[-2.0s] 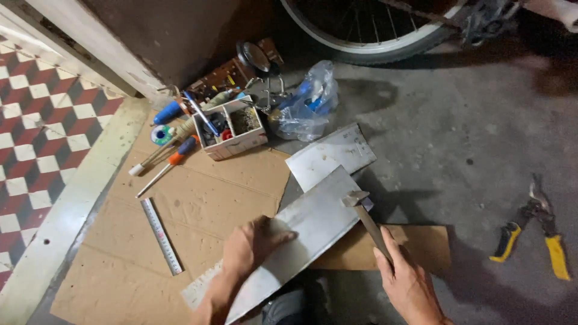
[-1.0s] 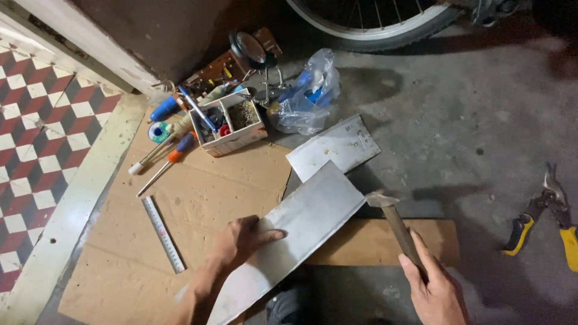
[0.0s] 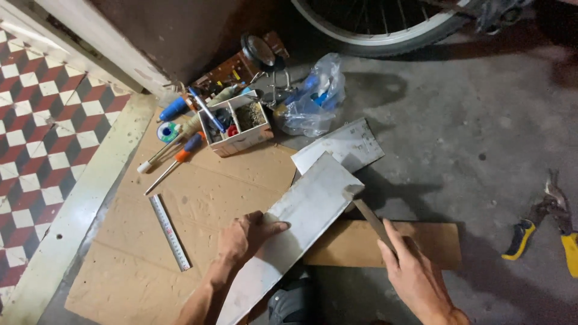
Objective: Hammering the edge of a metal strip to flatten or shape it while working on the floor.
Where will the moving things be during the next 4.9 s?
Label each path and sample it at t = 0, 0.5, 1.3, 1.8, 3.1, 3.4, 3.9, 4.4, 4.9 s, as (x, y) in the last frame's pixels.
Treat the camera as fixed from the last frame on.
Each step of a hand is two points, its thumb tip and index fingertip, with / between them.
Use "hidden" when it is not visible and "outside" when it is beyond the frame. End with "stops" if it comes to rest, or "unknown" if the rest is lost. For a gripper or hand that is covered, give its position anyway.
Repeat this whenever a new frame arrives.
long metal strip: (289, 231) (289, 235) (299, 229) (296, 223) (305, 238) (312, 243) stops
wooden-handled hammer: (375, 223) (379, 225) (378, 234) (367, 237) (378, 216) (367, 223) (369, 226) (373, 231) (375, 225)
left hand: (287, 227)/(265, 235) (290, 226)/(266, 235) (300, 217)/(275, 224) (303, 214)/(280, 210) (321, 237)/(296, 225) stops
right hand: (384, 250)/(388, 221) (384, 253)/(388, 225) (385, 262)/(389, 237) (381, 266)/(384, 243) (390, 257)/(394, 224) (378, 251)/(380, 223) (380, 251)/(383, 224) (385, 258)/(388, 230) (387, 260)/(390, 232)

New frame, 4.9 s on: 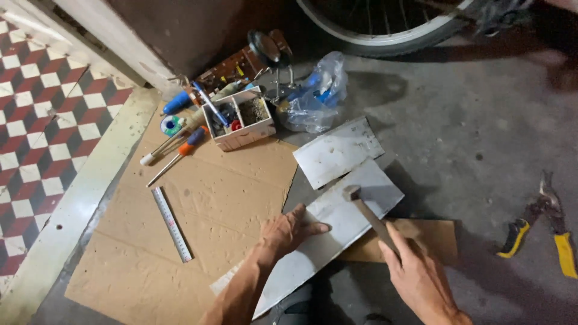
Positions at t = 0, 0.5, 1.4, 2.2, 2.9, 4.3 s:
long metal strip: (310, 238) (293, 244) (293, 241) (293, 230) (298, 225) (304, 209)
wooden-handled hammer: (375, 221) (392, 238) (368, 214) (378, 230) (379, 233) (373, 235)
left hand: (325, 233)/(300, 222) (317, 236)/(292, 220) (304, 234)/(284, 222) (304, 224)/(282, 221) (306, 216)/(282, 213) (315, 201)/(290, 201)
right hand: (386, 256)/(390, 228) (399, 269)/(403, 245) (380, 242)/(384, 217) (386, 258)/(393, 233) (389, 263)/(394, 239) (382, 263)/(386, 239)

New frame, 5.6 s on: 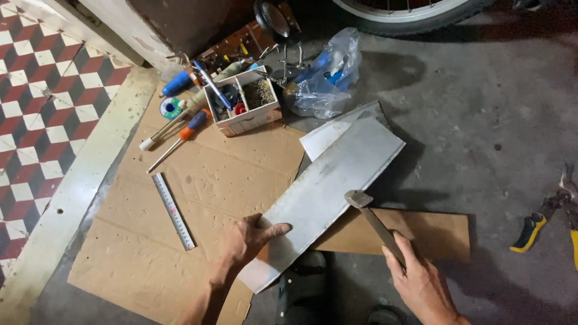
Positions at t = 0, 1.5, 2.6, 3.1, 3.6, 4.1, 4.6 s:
long metal strip: (318, 197) (327, 186) (340, 180) (347, 173) (350, 156) (355, 166) (356, 165)
wooden-handled hammer: (379, 228) (378, 222) (380, 224) (384, 223) (381, 209) (380, 227) (391, 218)
left hand: (287, 230)/(264, 239) (299, 212)/(277, 221) (282, 199)/(276, 196) (293, 187)/(286, 191) (332, 188)/(306, 192) (300, 204)/(283, 204) (307, 204)/(286, 208)
right hand: (390, 262)/(395, 237) (390, 252)/(393, 229) (392, 253)/(398, 234) (392, 251)/(398, 234) (388, 244)/(396, 234) (386, 252)/(395, 245) (399, 248)/(407, 245)

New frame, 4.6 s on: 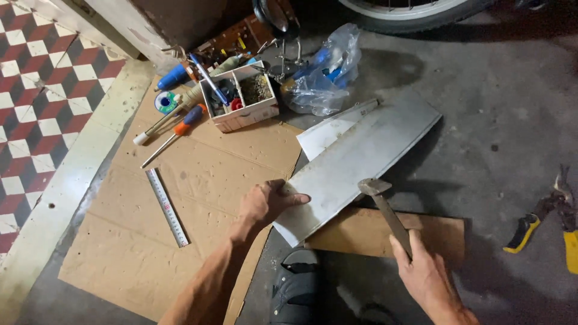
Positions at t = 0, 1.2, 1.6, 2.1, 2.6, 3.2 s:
long metal strip: (356, 162) (366, 157) (368, 155) (377, 154) (380, 139) (389, 135)
wooden-handled hammer: (390, 217) (382, 220) (385, 221) (386, 223) (379, 217) (375, 222)
left hand: (306, 201)/(284, 205) (307, 192)/(291, 184) (305, 188)/(295, 187) (306, 183)/(293, 182) (321, 174)/(304, 175) (344, 168)/(317, 169)

